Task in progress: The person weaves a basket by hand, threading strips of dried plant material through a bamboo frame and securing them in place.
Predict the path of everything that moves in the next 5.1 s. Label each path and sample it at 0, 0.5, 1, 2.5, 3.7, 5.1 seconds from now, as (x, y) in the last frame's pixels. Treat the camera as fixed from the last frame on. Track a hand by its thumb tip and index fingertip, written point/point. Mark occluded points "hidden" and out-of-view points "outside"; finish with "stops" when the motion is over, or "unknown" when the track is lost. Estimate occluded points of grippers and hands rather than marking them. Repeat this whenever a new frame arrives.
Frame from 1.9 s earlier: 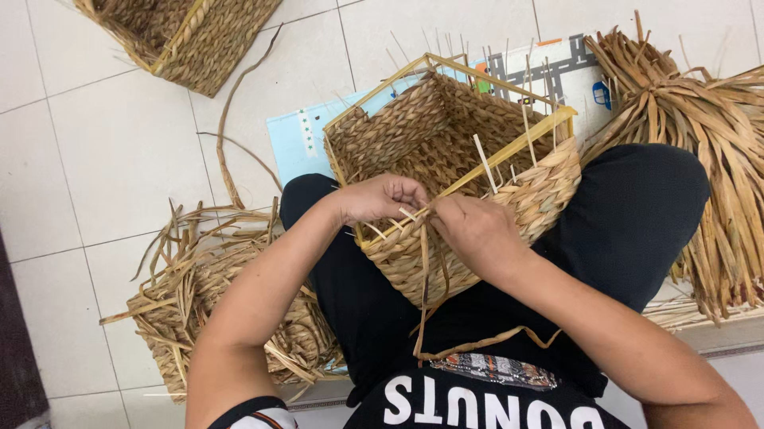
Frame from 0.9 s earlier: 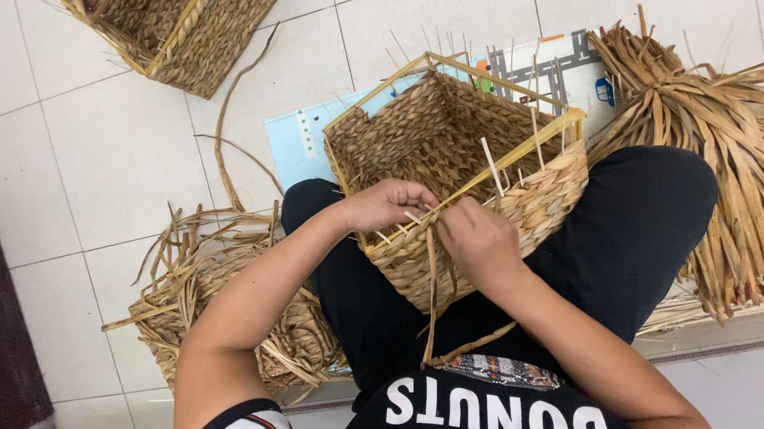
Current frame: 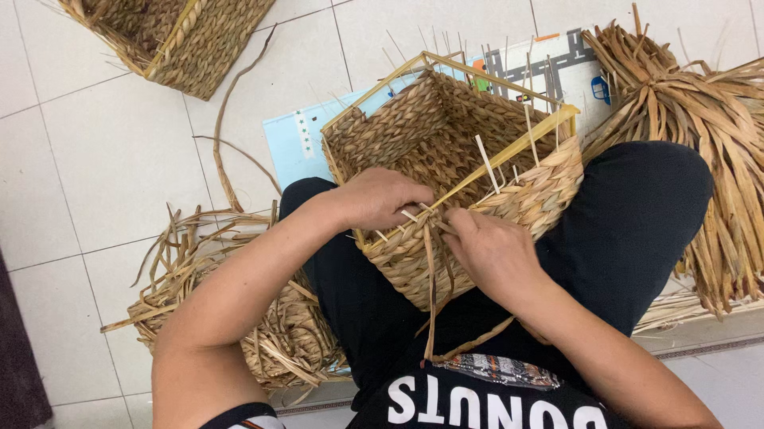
unfinished woven basket with bamboo frame: (454, 173) (454, 174) (456, 173) (453, 173) (454, 171) (470, 161)
dried plant strip: (431, 324) (431, 325) (431, 321) (489, 307) (546, 229) (511, 154)
left hand: (414, 215)/(422, 210) (419, 215)/(429, 206) (403, 177)/(408, 180) (413, 212)/(415, 213) (433, 190)/(426, 183) (444, 236)/(449, 225)
right hand: (448, 236)/(454, 224) (463, 251)/(450, 224) (473, 245)/(472, 231) (458, 239)/(460, 223) (445, 228)/(444, 182) (462, 201)/(454, 194)

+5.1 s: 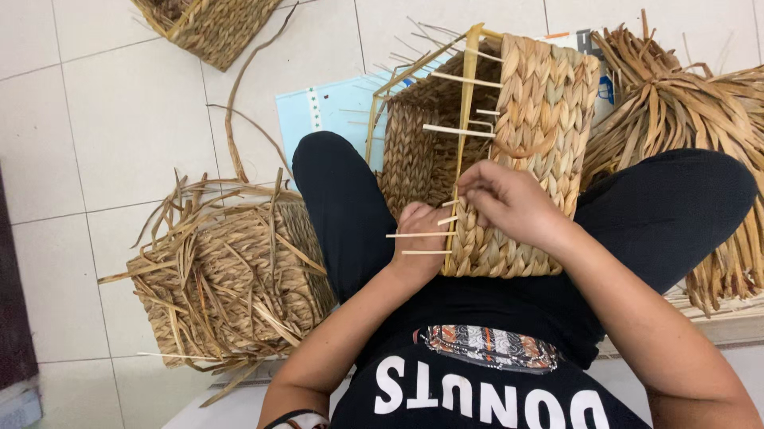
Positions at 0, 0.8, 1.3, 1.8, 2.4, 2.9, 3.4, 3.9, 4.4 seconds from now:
dried plant strip: (525, 151) (373, 231) (364, 223) (373, 225) (350, 206) (356, 204) (358, 195) (355, 200) (360, 202)
left hand: (449, 229)/(456, 218) (333, 249)/(340, 254) (414, 249)/(407, 227) (357, 238)/(354, 234) (428, 221)/(425, 218) (445, 220)/(450, 215) (443, 219)/(444, 213) (422, 192)/(424, 184) (438, 218)/(439, 196)
right hand: (472, 195)/(465, 187) (473, 213)/(457, 199) (472, 212)/(460, 197) (470, 213)/(461, 198) (466, 218)/(461, 200) (457, 215)/(459, 204) (457, 220)/(457, 210) (454, 219)/(454, 207) (454, 226)/(451, 215)

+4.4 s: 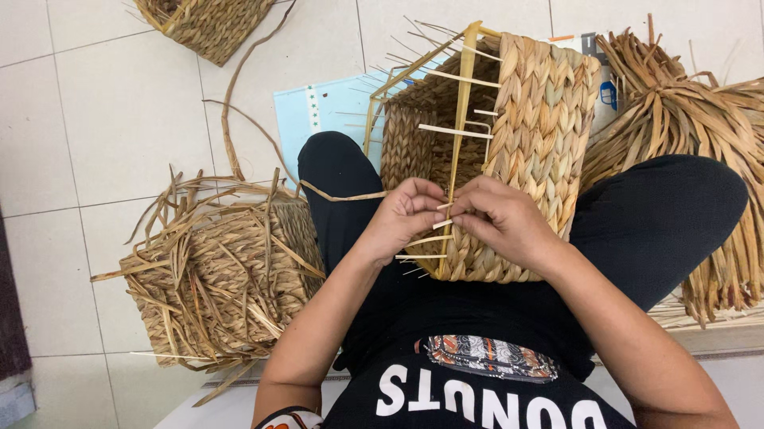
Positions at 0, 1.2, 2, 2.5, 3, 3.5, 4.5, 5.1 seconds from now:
dried plant strip: (361, 197) (397, 195) (373, 197) (373, 198) (373, 199) (377, 195) (359, 249) (350, 222)
left hand: (439, 214)/(441, 192) (385, 187)/(397, 199) (446, 227)/(449, 211) (447, 229)/(450, 212) (447, 226)/(452, 213) (432, 241)/(436, 225) (440, 211)/(440, 205) (255, 250)/(258, 247)
right hand: (456, 223)/(453, 212) (487, 265)/(481, 261) (460, 219)/(465, 213) (465, 223)/(470, 215) (473, 234)/(463, 219) (504, 206)/(496, 192) (467, 193)/(461, 186) (468, 202)/(459, 190)

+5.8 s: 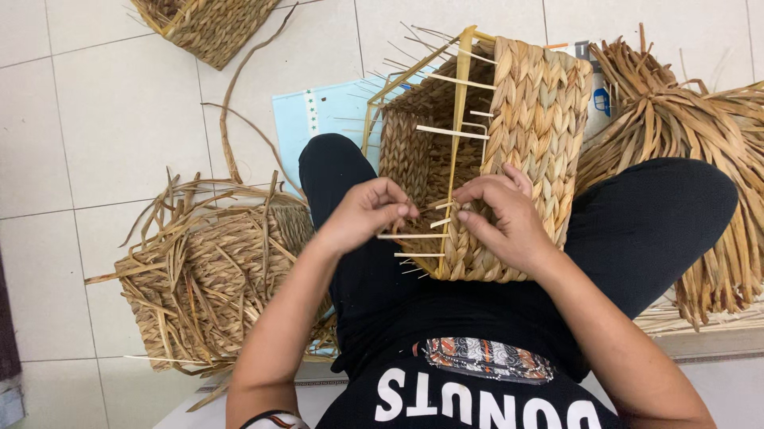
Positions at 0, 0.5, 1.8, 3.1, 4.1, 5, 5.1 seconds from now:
dried plant strip: (408, 219) (437, 217) (443, 212) (481, 130) (465, 203) (460, 199) (456, 204)
left hand: (406, 207)/(405, 205) (439, 221)/(435, 217) (445, 211)/(448, 209) (449, 194)/(441, 203) (443, 226)/(455, 223) (428, 238)/(432, 234) (411, 241)/(421, 230)
right hand: (460, 215)/(460, 202) (457, 217)/(461, 209) (452, 221)/(453, 215) outside/(513, 28) (463, 232)/(466, 226) (487, 209)/(482, 193) (478, 222)/(471, 203)

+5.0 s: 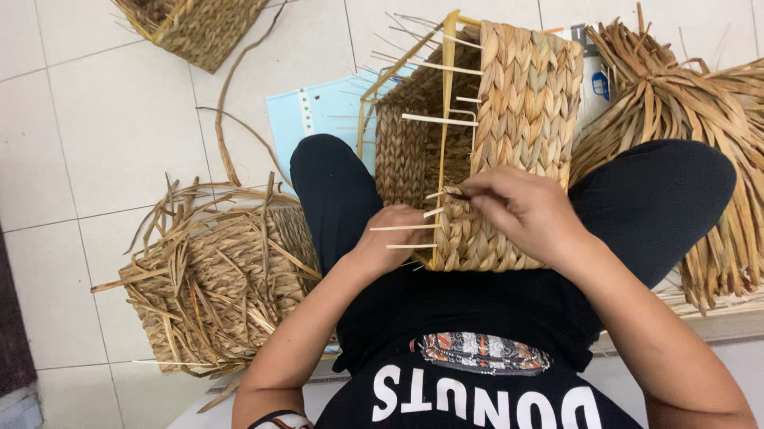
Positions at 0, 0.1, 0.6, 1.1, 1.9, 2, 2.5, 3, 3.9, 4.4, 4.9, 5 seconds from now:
unfinished woven basket with bamboo frame: (470, 145) (471, 147) (471, 153) (469, 152) (477, 139) (479, 139) (481, 134) (476, 136) (471, 150) (435, 156) (435, 145) (429, 141)
dried plant strip: (454, 192) (450, 196) (422, 215) (407, 212) (403, 197) (403, 197) hidden hidden hidden hidden hidden hidden
left hand: (423, 232)/(427, 227) (407, 235)/(417, 224) (421, 252)/(434, 246) (411, 261)/(434, 246) (429, 243)/(443, 235) (428, 244)/(440, 238) (441, 234)/(428, 206) (387, 202)/(391, 184) (440, 259)/(435, 229) (345, 170)/(317, 151) (365, 172)/(320, 153) (362, 168)/(316, 151)
right hand: (478, 201)/(472, 185) (470, 214)/(462, 196) (431, 179)/(430, 154) (438, 171)/(439, 158) (498, 200)/(496, 186) (510, 206)/(509, 193) (520, 222)/(544, 191) (523, 217)/(531, 192) (558, 71)/(582, 36) (527, 154)/(552, 113) (510, 181)/(539, 146) (506, 181)/(537, 146)

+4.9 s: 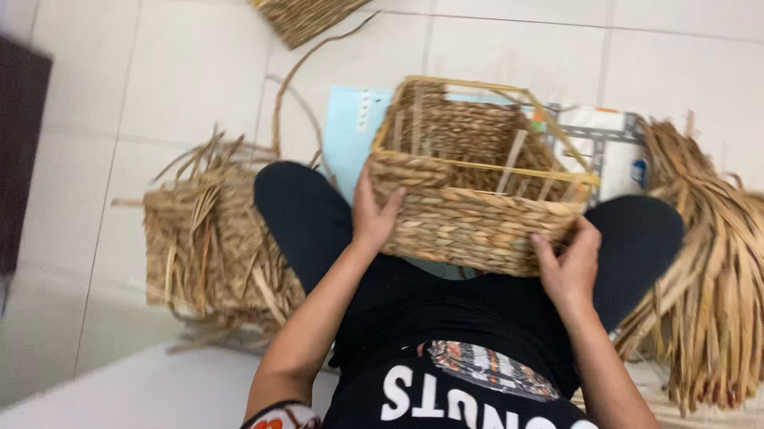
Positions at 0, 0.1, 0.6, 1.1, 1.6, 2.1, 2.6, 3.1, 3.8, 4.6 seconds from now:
unfinished woven basket with bamboo frame: (480, 181) (475, 176) (478, 183) (478, 184) (495, 177) (485, 180) (469, 182) stops
long dried plant strip: hidden hidden (173, 210) (173, 210) (190, 211) (229, 300) (370, 280) (473, 246) (435, 240) (319, 257)
left hand: (405, 184)/(369, 154) (403, 180)/(366, 151) (379, 203)/(363, 177) (275, 267)/(273, 266) (291, 232)/(291, 228) (274, 248)/(268, 242) (387, 265)/(385, 257) (305, 247)/(303, 238) (200, 253)/(198, 256) (480, 274)/(480, 254)
right hand: (534, 236)/(570, 213) (531, 234)/(569, 212) (556, 241)/(594, 216) (565, 240)/(600, 216) (583, 246)/(619, 222) (588, 231)/(601, 223) (546, 244)/(541, 244) unknown

